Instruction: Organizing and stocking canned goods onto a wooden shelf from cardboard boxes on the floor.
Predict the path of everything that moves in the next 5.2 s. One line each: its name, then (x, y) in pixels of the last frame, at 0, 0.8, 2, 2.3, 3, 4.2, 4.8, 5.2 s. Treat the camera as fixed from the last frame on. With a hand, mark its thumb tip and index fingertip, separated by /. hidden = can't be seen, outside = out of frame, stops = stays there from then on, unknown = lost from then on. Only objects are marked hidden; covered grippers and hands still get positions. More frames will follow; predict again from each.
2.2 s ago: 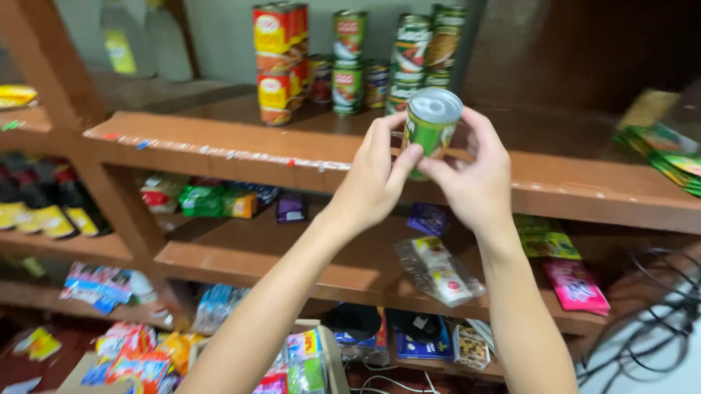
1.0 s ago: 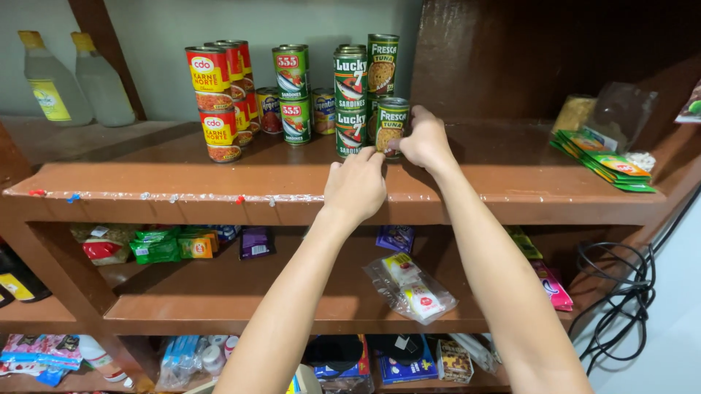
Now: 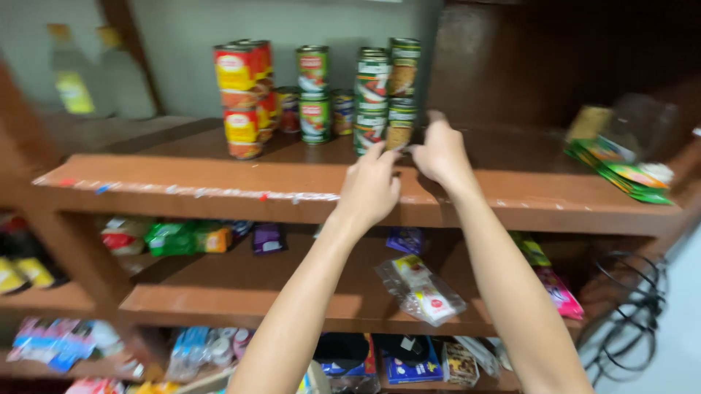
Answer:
green Fresca tuna can: hidden hidden outside outside outside outside (226, 359) (398, 224)
left hand: (392, 177)/(396, 152) outside outside outside outside outside (186, 351)/(224, 322) (355, 204)/(374, 188)
right hand: (411, 147)/(431, 113) outside outside outside outside outside (239, 392)/(230, 351) (388, 256)/(383, 212)

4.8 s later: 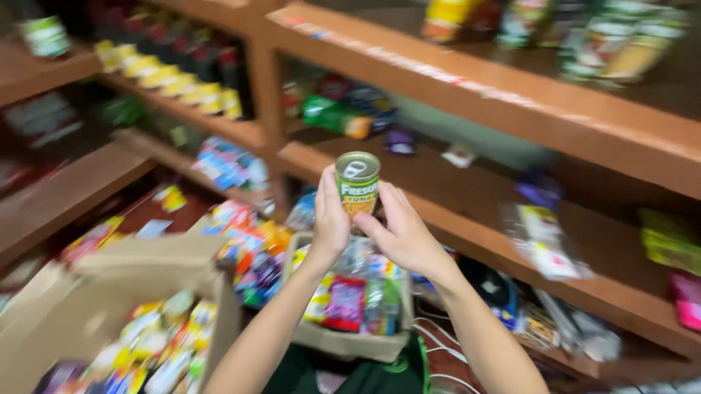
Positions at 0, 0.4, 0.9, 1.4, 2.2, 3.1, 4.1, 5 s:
green Fresca tuna can: (357, 186) (575, 106) outside outside outside outside hidden hidden
left hand: (325, 175)/(352, 169) (534, 78)/(552, 75) (620, 42)/(635, 7) (625, 90)/(650, 39) (629, 91)/(636, 62) (614, 96)/(610, 80) (95, 378)/(87, 366) outside
right hand: (362, 211)/(361, 183) (540, 143)/(550, 103) outside outside outside (577, 89)/(590, 76) (168, 276)/(159, 264) (138, 367)/(142, 358)

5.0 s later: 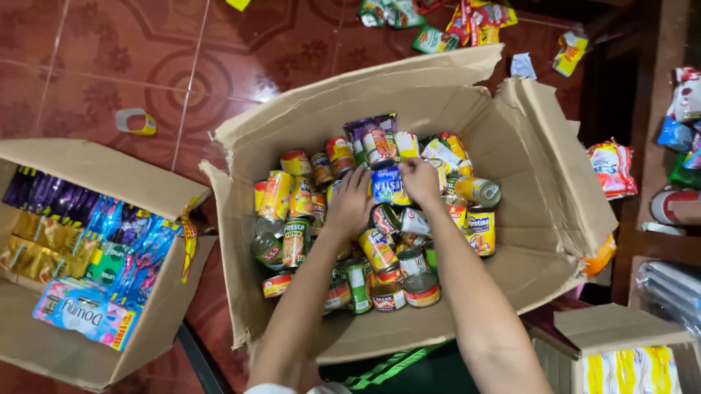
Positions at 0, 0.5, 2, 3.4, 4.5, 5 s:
left hand: (375, 203)/(367, 173) (373, 182)/(365, 153) (378, 185)/(365, 148) (429, 186)/(435, 162) unknown
right hand: (399, 168)/(405, 163) (389, 167)/(396, 140) (387, 171)/(392, 152) (567, 221)/(567, 148) unknown

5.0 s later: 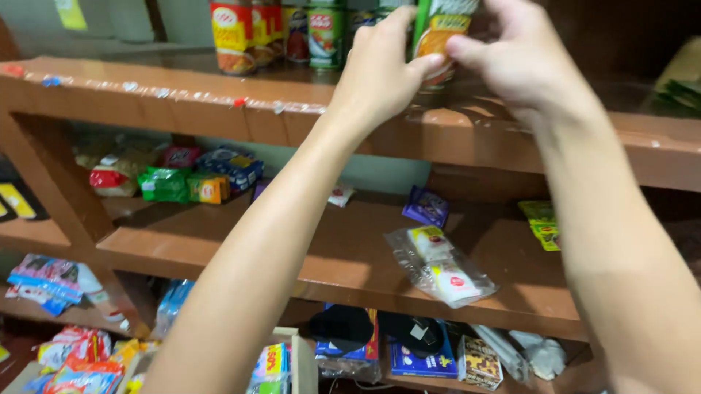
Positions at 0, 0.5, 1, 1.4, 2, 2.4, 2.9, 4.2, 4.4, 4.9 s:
green Fresca tuna can: (441, 38) (443, 45) (436, 47) (436, 47) (442, 45) (453, 49) (448, 51) hidden hidden hidden
left hand: (443, 55)/(425, 6) (445, 67)/(415, 46) (439, 83)/(402, 48) (431, 88)/(411, 75) (444, 94)/(418, 70) (449, 97)/(422, 73) (439, 97)/(419, 74) (1, 339)/outside outside outside
right hand: (448, 38)/(444, 11) (450, 48)/(445, 22) (436, 77)/(445, 58) (433, 80)/(438, 74) (447, 95)/(460, 80) (452, 99)/(454, 83) (444, 92)/(452, 83) (245, 150)/(240, 139) outside outside

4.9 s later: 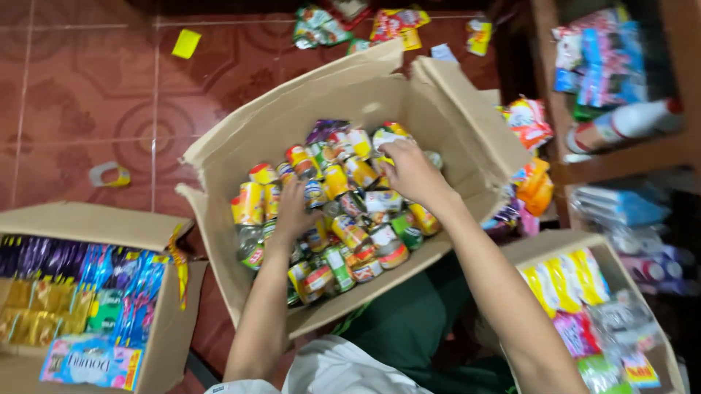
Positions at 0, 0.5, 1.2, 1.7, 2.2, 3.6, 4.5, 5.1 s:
green Fresca tuna can: hidden (326, 159) (326, 159) (326, 150) (343, 163) outside hidden hidden
left hand: (321, 212)/(305, 180) (329, 211)/(321, 185) (334, 208)/(327, 187) (330, 203)/(320, 180) (330, 206)/(324, 181) outside unknown
right hand: (383, 161)/(381, 148) (333, 178)/(330, 166) (327, 164)/(335, 148) (320, 161)/(342, 150) (354, 163)/(366, 154) outside unknown

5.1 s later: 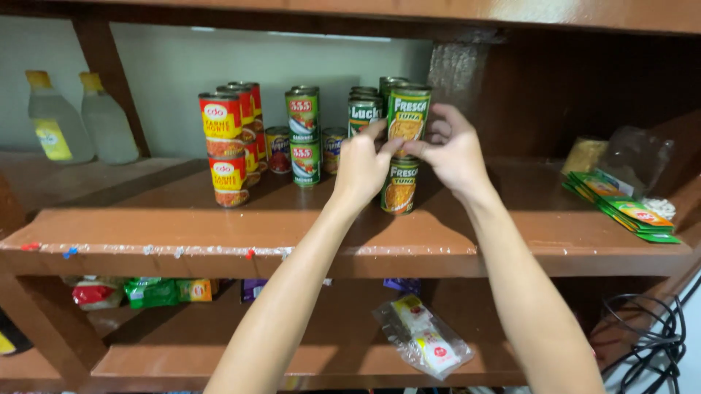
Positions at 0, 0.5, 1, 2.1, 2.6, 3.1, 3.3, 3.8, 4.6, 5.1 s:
left hand: (398, 138)/(393, 127) (393, 150)/(385, 128) (361, 155)/(351, 129) outside outside outside outside outside outside outside
right hand: (406, 147)/(427, 108) (409, 154)/(424, 128) (403, 173)/(409, 153) outside outside outside outside outside outside outside

